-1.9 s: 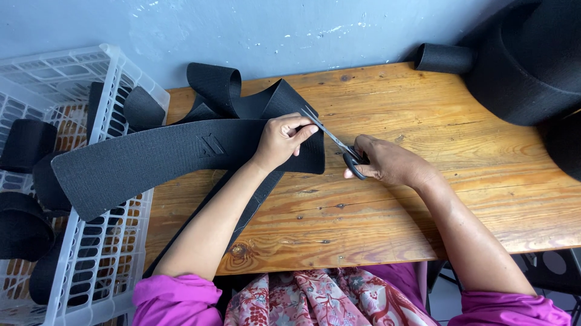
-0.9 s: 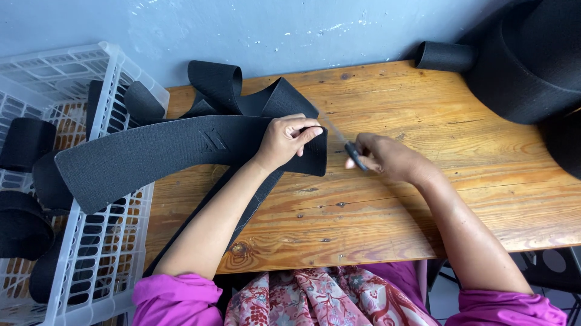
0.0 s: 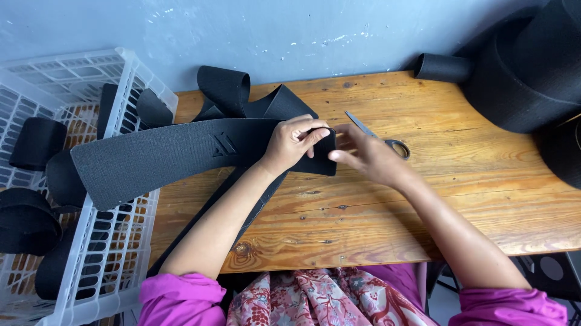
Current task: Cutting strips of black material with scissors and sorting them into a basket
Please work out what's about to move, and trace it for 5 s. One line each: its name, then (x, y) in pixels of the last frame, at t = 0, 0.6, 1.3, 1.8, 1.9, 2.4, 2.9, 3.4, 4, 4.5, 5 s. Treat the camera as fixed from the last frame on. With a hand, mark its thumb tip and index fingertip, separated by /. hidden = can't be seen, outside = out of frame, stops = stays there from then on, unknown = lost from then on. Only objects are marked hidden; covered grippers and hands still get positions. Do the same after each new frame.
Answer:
black template strip with logo cutout: (209, 147) (251, 150) (260, 161) stops
plain black cut strip: hidden (268, 102) (377, 62) (242, 0) (163, 28) (27, 117) outside outside outside stops
left hand: (325, 130)/(331, 125) (326, 127)/(327, 103) (333, 164)/(339, 135) (334, 166)/(337, 143) (334, 167)/(337, 144) (340, 156)/(331, 131) (336, 164)/(335, 144) (338, 172)/(338, 149) (331, 174)/(329, 145) (371, 182)/(385, 162) (401, 192)/(410, 170)
right hand: (331, 159)/(333, 133) (368, 128)/(377, 116) (500, 24)/(508, 19) outside outside (123, 51)/(121, 20) (42, 102)/(18, 86) (27, 256)/(22, 223) (88, 227)/(75, 204) (127, 177)/(110, 150) (153, 161)/(158, 138)

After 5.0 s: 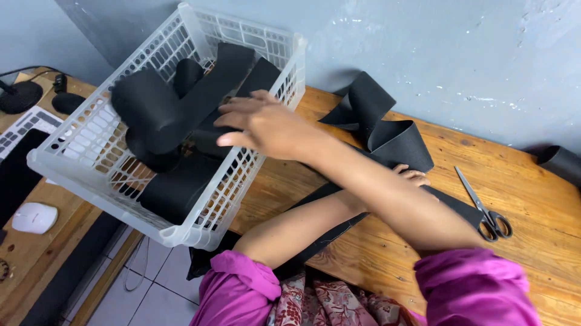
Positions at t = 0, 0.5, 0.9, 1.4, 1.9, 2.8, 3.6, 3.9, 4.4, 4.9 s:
black template strip with logo cutout: (381, 168) (337, 149) (359, 154) (372, 172) (477, 151) (489, 187) stops
long curled black strip: (399, 148) (399, 148) (399, 148) (399, 148) (399, 148) (349, 194) (364, 203) (376, 210) (393, 228) (447, 270)
left hand: (414, 220)/(426, 202) (389, 203)/(398, 161) (362, 178)/(382, 133) (344, 159)/(338, 155) (318, 136)/(296, 108) (294, 126)/(287, 101) (309, 142)/(315, 107) (305, 164)/(322, 130) (327, 170)/(347, 101) (404, 189)/(390, 122)
right hand: (217, 144)/(219, 128) (402, 172)/(408, 132) (432, 150)/(436, 142) (412, 172)/(415, 151) (502, 152)/(502, 131) (385, 148)/(384, 122) (434, 105)/(415, 97) (459, 113)/(477, 82) (516, 103)/(519, 64) (459, 54)/(498, 32)

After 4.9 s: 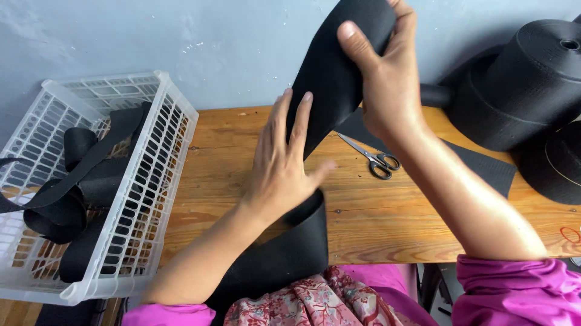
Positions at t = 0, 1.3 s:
long curled black strip: (307, 195) (271, 196)
left hand: (338, 161)/(307, 99) (262, 206)/(263, 170)
right hand: (345, 29)/(375, 7) (349, 94)/(362, 92)

